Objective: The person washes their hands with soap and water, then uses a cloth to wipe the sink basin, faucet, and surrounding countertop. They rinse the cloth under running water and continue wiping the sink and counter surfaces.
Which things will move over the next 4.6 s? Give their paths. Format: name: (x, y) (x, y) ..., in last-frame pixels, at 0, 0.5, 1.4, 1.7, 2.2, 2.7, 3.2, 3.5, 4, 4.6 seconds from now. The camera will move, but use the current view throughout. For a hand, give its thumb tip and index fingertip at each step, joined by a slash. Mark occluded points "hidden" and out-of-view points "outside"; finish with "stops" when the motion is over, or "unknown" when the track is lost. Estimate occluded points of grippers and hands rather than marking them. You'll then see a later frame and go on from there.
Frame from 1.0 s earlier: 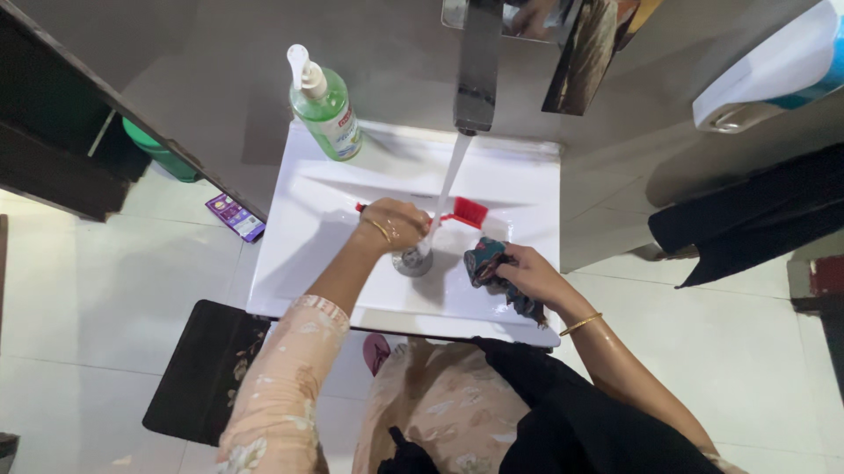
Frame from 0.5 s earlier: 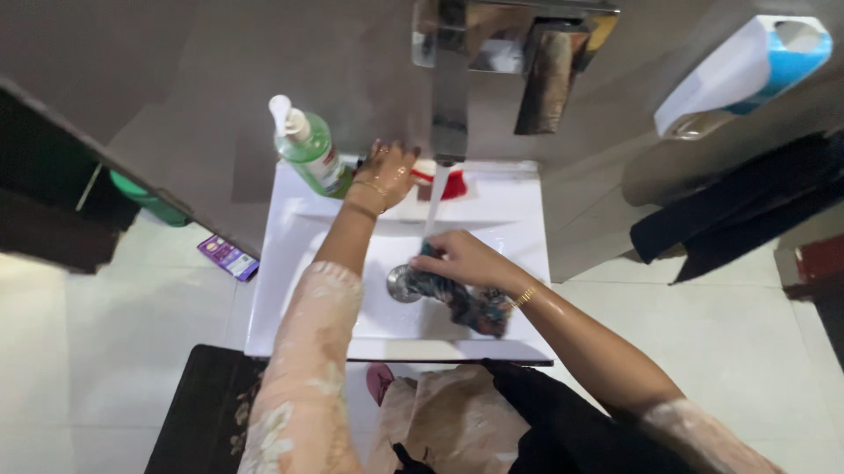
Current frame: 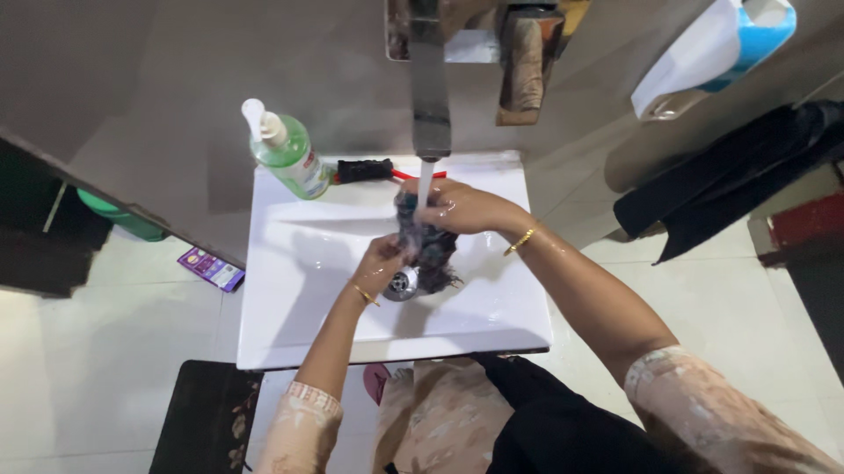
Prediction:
dark patterned cloth: (427, 241) (419, 243) (389, 256) (411, 248) (417, 245) (397, 255) (406, 251) (396, 259) (410, 271) (387, 259)
left hand: (408, 247)/(415, 237) (406, 236)/(394, 230) (372, 223)/(365, 213) (410, 228)/(412, 219) (412, 262)/(402, 243) (378, 242)/(363, 222) (375, 246)/(407, 242) (414, 256)/(414, 252) (433, 285)/(433, 281) (381, 255)/(377, 245)
right hand: (414, 223)/(403, 209) (456, 199)/(458, 195) (419, 286)/(416, 262) (413, 260)/(401, 227) (426, 226)/(427, 210) (422, 266)/(407, 244) (413, 268)/(405, 241) (453, 206)/(454, 194) (433, 270)/(403, 253) (389, 255)/(391, 243)

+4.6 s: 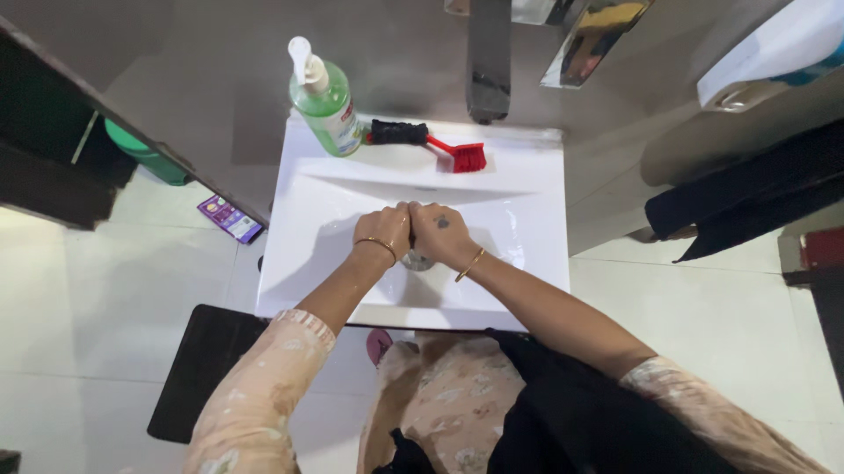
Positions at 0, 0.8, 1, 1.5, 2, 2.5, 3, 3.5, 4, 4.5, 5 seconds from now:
dark patterned cloth: (410, 234) (468, 260) hidden hidden hidden (258, 262) (232, 308) (238, 313) (245, 319) (254, 309) (244, 283)
left hand: (404, 230)/(401, 219) (481, 273)/(462, 280) (459, 273)/(447, 271) (419, 248)/(414, 247) (398, 248)/(387, 246) (276, 271)/(260, 260) (232, 309)/(221, 299) (234, 312)/(229, 303) (240, 319)/(233, 307) (250, 307)/(238, 296) (270, 282)/(229, 282)
right hand: (413, 231)/(416, 219) (424, 219)/(408, 222) (403, 218)/(386, 217) (373, 206)/(363, 202) (352, 201)/(347, 202) (535, 136)/(529, 134) (537, 131)/(532, 138) (438, 184)/(428, 185) (323, 247)/(311, 258) (427, 265)/(440, 272) (539, 118)/(536, 115)

